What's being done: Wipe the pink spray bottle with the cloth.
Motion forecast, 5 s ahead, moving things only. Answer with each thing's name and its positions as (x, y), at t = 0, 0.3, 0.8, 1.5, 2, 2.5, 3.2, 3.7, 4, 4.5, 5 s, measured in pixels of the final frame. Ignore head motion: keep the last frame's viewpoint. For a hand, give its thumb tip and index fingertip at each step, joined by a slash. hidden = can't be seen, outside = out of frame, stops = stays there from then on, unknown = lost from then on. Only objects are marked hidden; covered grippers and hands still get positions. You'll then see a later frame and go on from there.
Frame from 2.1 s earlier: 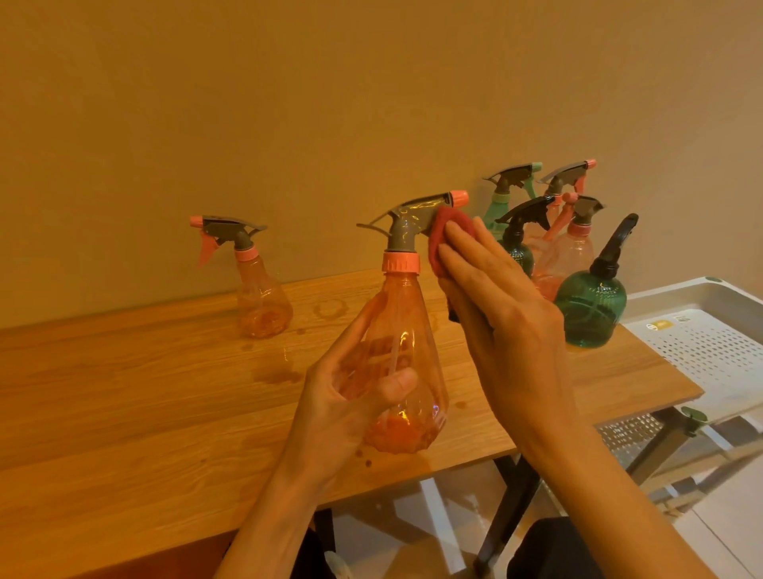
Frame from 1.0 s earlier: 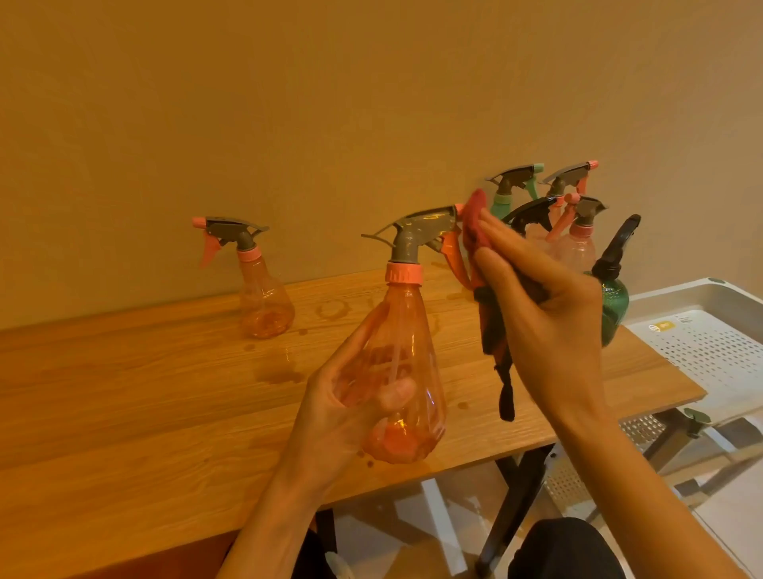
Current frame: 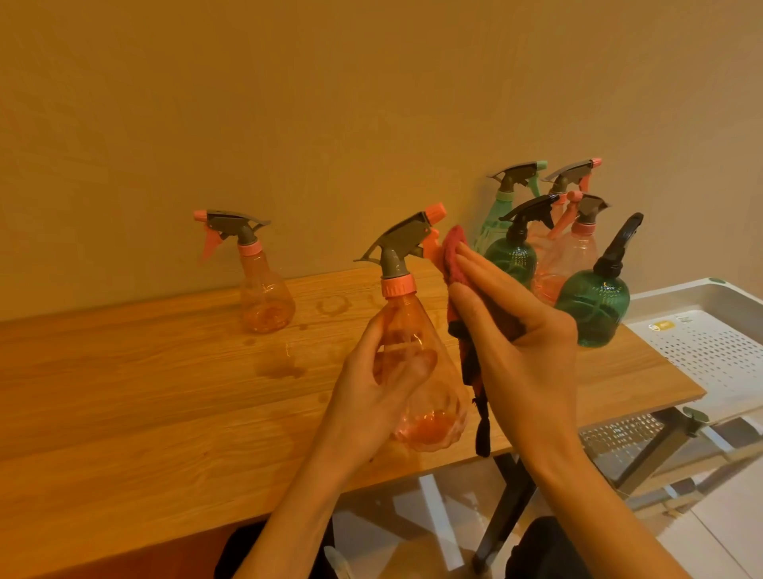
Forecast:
pink spray bottle: (409, 349) (398, 355) (389, 354) (396, 353) (395, 356) (388, 352) (394, 346) (395, 348) (402, 351) (398, 345) (399, 339)
red cloth with black trim: (458, 304) (464, 294) (421, 280) (409, 296) (396, 283) (397, 299) (408, 291) (399, 276) (404, 262) (401, 274) (408, 285)
left hand: (438, 345)/(413, 302) (419, 363)/(391, 305) (402, 353)/(392, 306) (404, 354)/(392, 295) (406, 353)/(402, 297) (389, 342)/(388, 287) (414, 367)/(394, 320) (409, 376)/(396, 311) (417, 380)/(409, 317) (409, 366)/(401, 306) (418, 392)/(400, 320)
right hand: (459, 293)/(465, 248) (465, 277)/(466, 230) (427, 317)/(424, 274) (416, 316)/(415, 270) (409, 314)/(407, 267) (418, 324)/(408, 283) (417, 329)/(414, 287) (406, 316)/(404, 271) (413, 300)/(411, 256) (413, 313)/(410, 270) (421, 318)/(420, 274)

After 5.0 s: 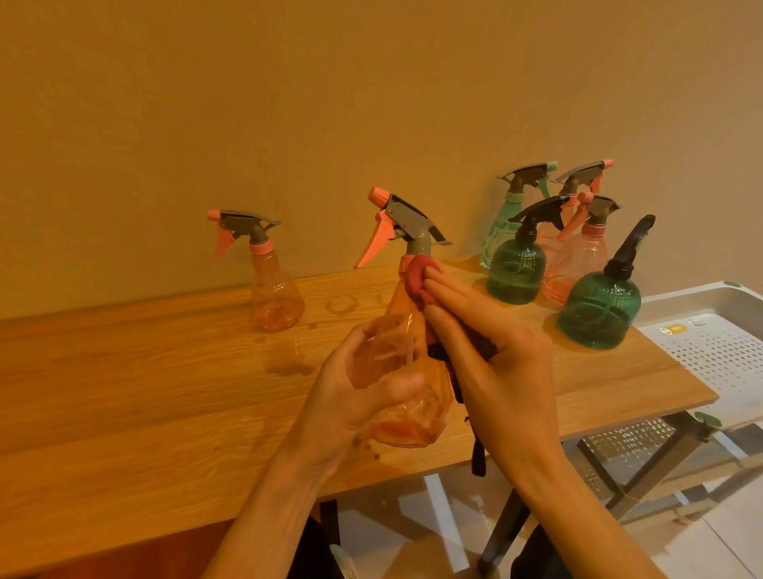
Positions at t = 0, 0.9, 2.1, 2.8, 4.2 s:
pink spray bottle: (408, 338) (411, 338) (420, 349) (417, 347) (408, 370)
red cloth with black trim: (417, 284) (420, 275) (431, 234) (432, 235) (389, 274)
left hand: (426, 390)/(409, 319) (424, 388)/(405, 298) (447, 407)/(411, 307) (447, 408)/(407, 308) (450, 408)/(424, 314)
right hand: (431, 317)/(430, 274) (424, 319)/(427, 274) (436, 285)/(438, 240) (435, 286)/(437, 240) (406, 327)/(394, 279)

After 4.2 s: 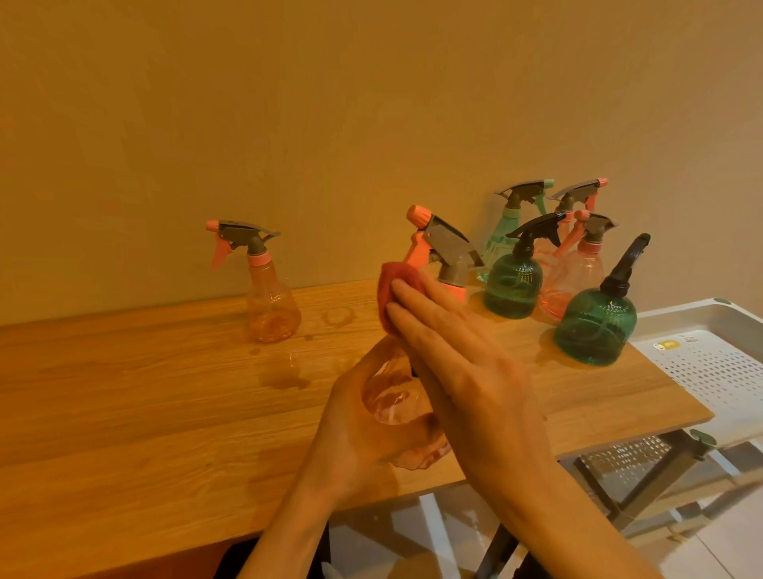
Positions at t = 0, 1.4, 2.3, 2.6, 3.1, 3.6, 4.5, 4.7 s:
pink spray bottle: (408, 388) (427, 366) (410, 361) (399, 363) stops
red cloth with black trim: (391, 291) (439, 259) (487, 301) (460, 289) (455, 296) (449, 299) (395, 280) (451, 290)
left hand: (451, 428)/(425, 331) (464, 428)/(420, 330) (446, 439)/(405, 330) (432, 415)/(395, 326) (433, 420)/(396, 328) (434, 418)/(397, 331) (435, 423)/(396, 337) (422, 423)/(397, 331)
right hand: (408, 345)/(395, 296) (450, 318)/(445, 268) (489, 314)/(499, 258) (470, 330)/(467, 275) (480, 332)/(466, 277) (472, 334)/(457, 280) (424, 336)/(414, 279) (461, 317)/(462, 264)

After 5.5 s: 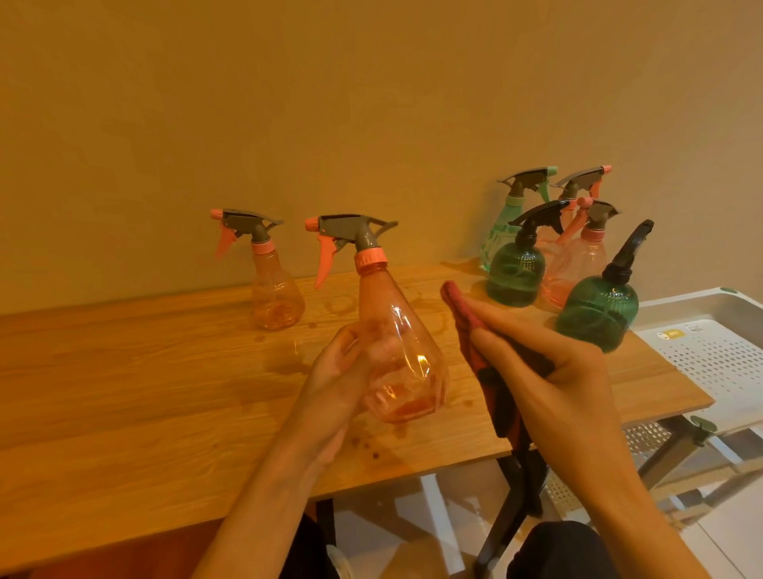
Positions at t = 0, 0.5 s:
red cloth with black trim: (479, 356) (426, 314)
right hand: (486, 343)/(474, 294) (429, 352)/(429, 303)

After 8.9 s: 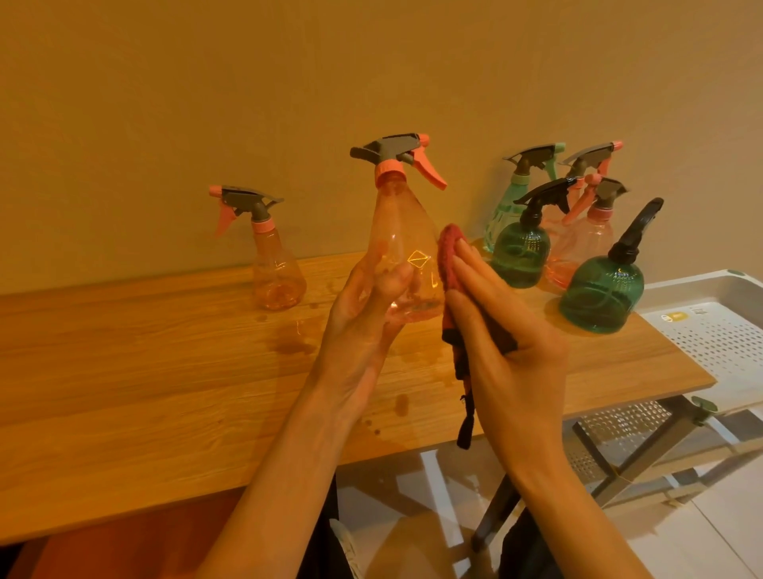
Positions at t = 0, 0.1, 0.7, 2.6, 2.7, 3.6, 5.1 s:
pink spray bottle: hidden (399, 233) (403, 238) hidden hidden (409, 256) (543, 236)
red cloth with black trim: (449, 286) (447, 280) (453, 286) hidden hidden (452, 284) (591, 334)

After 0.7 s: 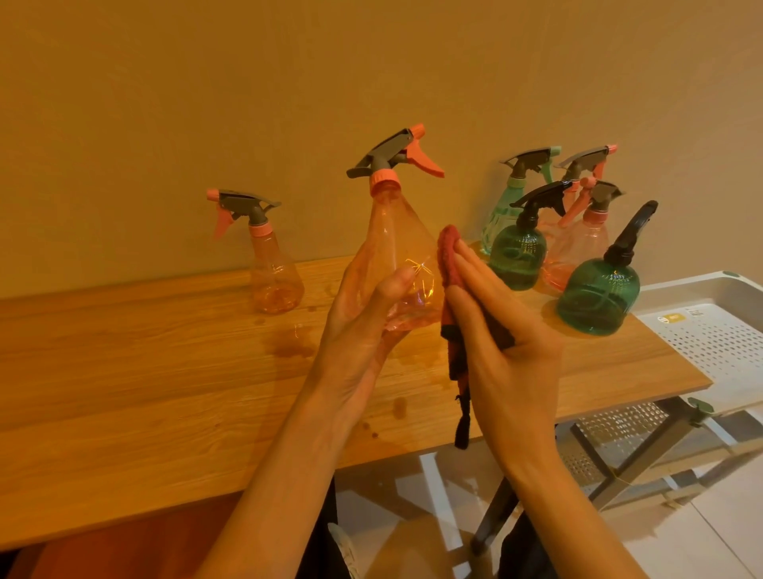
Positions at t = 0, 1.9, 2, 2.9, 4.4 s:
pink spray bottle: (398, 241) hidden hidden (404, 260) (538, 239)
red cloth with black trim: (449, 289) hidden hidden (449, 287) (587, 335)

